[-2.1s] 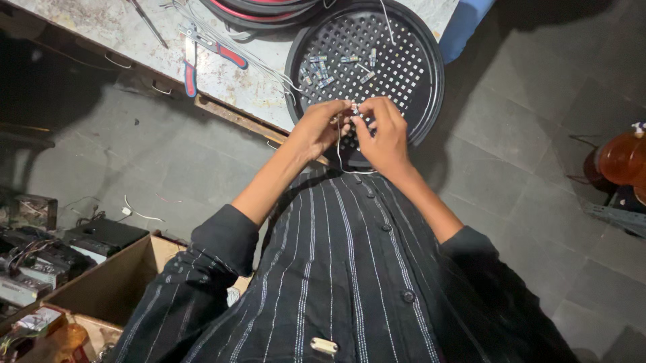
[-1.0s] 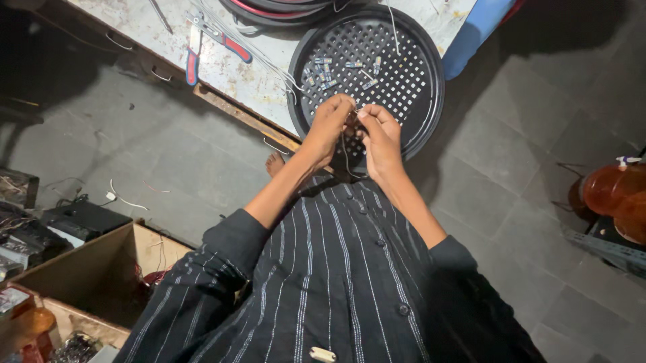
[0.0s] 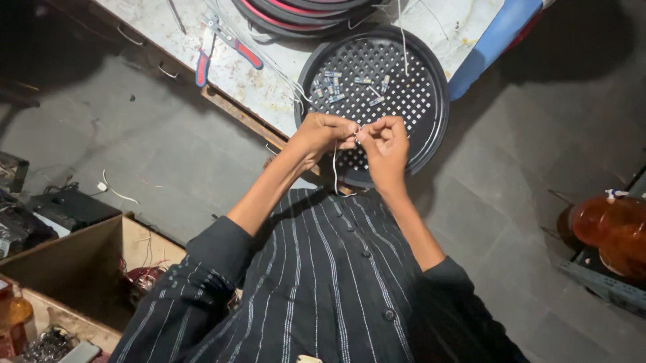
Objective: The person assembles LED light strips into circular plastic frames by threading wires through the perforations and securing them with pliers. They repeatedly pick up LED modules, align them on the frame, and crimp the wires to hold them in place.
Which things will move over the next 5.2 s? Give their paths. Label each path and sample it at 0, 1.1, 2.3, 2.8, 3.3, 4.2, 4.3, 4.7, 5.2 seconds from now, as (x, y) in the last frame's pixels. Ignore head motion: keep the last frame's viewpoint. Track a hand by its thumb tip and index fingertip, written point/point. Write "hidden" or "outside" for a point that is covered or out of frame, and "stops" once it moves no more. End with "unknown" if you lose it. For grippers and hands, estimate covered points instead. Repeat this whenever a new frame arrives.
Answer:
thin white wire: (335, 166) (323, 173) (331, 186) (337, 160) (333, 160) (333, 163) stops
left hand: (351, 128)/(356, 129) (348, 147)/(352, 150) (360, 172)/(362, 175) (361, 132)/(363, 137) (358, 129)/(361, 135) (360, 133)/(361, 137) stops
right hand: (361, 133)/(375, 128) (358, 155)/(361, 147) (370, 174)/(372, 175) (369, 134)/(368, 134) (370, 134)/(371, 131) (368, 140)/(371, 135) (368, 138)/(371, 134) (370, 140)/(371, 136) (370, 147)/(375, 143)

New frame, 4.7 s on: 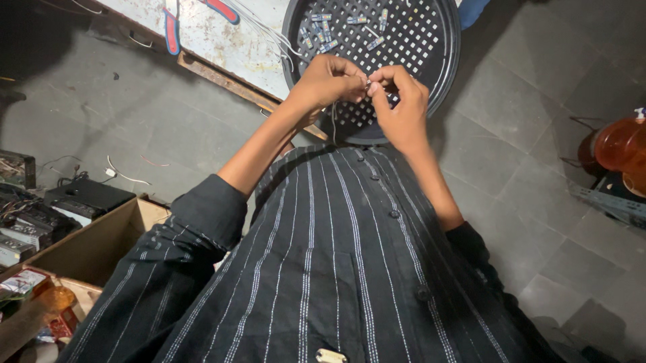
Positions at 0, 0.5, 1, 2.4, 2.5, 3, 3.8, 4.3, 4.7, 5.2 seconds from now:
thin white wire: (334, 119) (333, 120) (331, 122) (354, 94) (354, 94) (355, 99) (353, 96) (356, 98) stops
left hand: (361, 81)/(363, 84) (363, 83)/(362, 87) (365, 86)/(364, 90) (362, 100)/(360, 93) (363, 101)/(360, 93) (363, 106)/(364, 99) stops
right hand: (375, 83)/(376, 77) (377, 90)/(381, 84) (373, 91)/(377, 86) (374, 97)/(380, 94) (373, 97)/(380, 93) (371, 109)/(372, 111) (372, 107)/(378, 101) (373, 106)/(379, 102) (373, 115)/(374, 120) (379, 110)/(379, 105)

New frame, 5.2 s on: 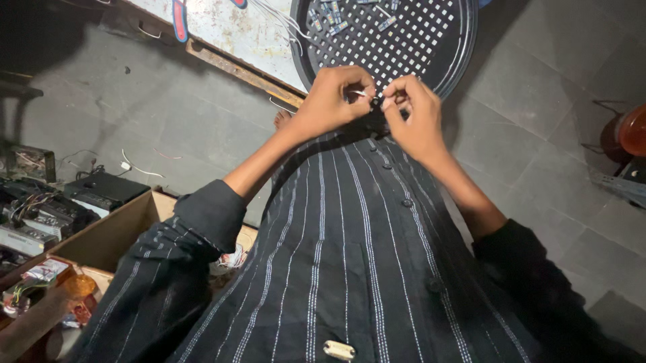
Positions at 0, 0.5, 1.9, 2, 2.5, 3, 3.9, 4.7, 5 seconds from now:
thin white wire: (359, 93) (359, 94) (357, 105) (358, 105) (344, 122) (348, 126) (351, 122) (356, 103) (358, 102)
left hand: (365, 100)/(368, 92) (365, 102)/(367, 92) (365, 112)/(366, 103) (368, 107)/(368, 103) (366, 91)/(371, 98) (364, 104)/(370, 108) (367, 91)/(372, 96) (370, 58)/(373, 60) (373, 55)/(374, 59)
right hand: (385, 101)/(385, 96) (380, 105)/(383, 102) (376, 106)/(374, 112) (374, 110)/(371, 113) (386, 102)/(387, 96) (383, 92)/(380, 96) (379, 91)/(379, 83) (380, 56)/(377, 49) (381, 53)/(379, 48)

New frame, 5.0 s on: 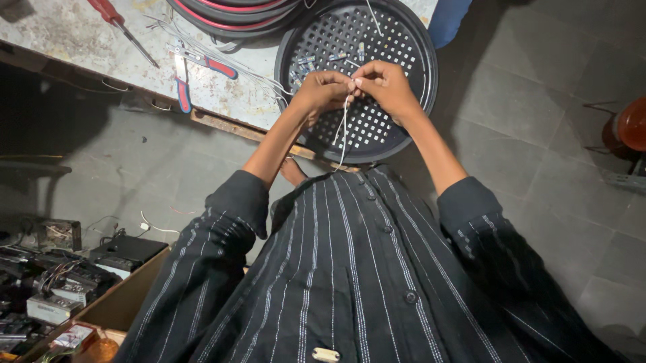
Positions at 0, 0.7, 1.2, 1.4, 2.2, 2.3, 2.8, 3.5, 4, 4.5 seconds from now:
thin white wire: (344, 127) (347, 126) (356, 115) (358, 109) (360, 112) (361, 110) (360, 109) (354, 112) (355, 130) (364, 79)
left hand: (351, 84)/(353, 87) (354, 79)/(352, 82) (361, 64)/(362, 67) (362, 64)/(364, 69) (363, 64)/(366, 68) (362, 65)/(366, 67) (363, 62)/(367, 66) (364, 59)/(366, 64) (363, 60)/(358, 61) (361, 77)/(352, 69)
right hand: (358, 82)/(356, 78) (363, 74)/(363, 74) (384, 54)/(375, 49) (379, 57)/(376, 51) (382, 51)/(372, 47) (378, 53)/(373, 47) (380, 52)/(365, 44) (350, 128)/(348, 132) (357, 171)/(345, 181) (373, 124)/(373, 136)

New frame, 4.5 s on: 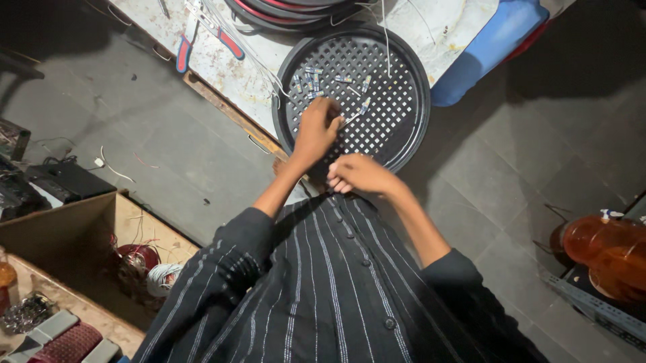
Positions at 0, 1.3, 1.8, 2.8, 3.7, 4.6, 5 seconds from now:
thin white wire: (343, 123) (330, 167) (327, 163) (323, 141) (374, 170) (345, 146) (325, 163)
left hand: (341, 120)/(335, 110) (354, 115)/(348, 109) (346, 107)/(343, 106) (282, 133)/(279, 129) (301, 132)/(296, 125) (327, 124)/(324, 119) (351, 112)/(346, 108)
right hand: (336, 166)/(332, 177) (373, 109)/(367, 98) (372, 110)/(369, 97) (383, 116)/(382, 109) (377, 122)/(381, 120) (395, 127)/(396, 123) (383, 119)/(381, 107)

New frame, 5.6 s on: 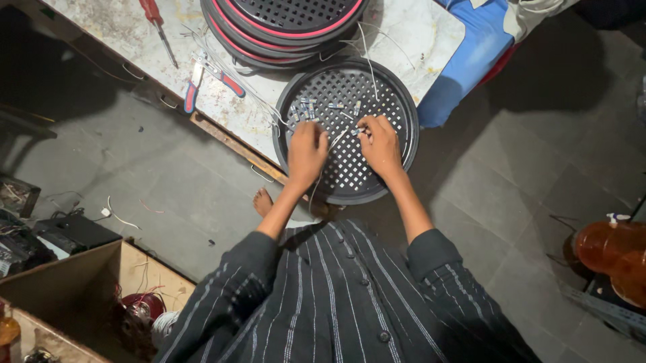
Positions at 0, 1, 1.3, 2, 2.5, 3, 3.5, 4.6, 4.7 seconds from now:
red-rimmed round perforated grille: (291, 10) (291, 10) (291, 10) outside outside outside outside outside outside
left hand: (324, 134)/(319, 134) (301, 124)/(295, 111) (266, 58)/(259, 44) (274, 19)/(278, 34) (268, 33)/(267, 39) outside outside (249, 3)/outside (246, 26)/outside
right hand: (361, 135)/(361, 125) (359, 96)/(358, 84) outside outside (432, 23)/(420, 29) (438, 23)/(410, 22) (441, 36)/(418, 27) (500, 54)/(499, 15) (512, 51)/(497, 13)

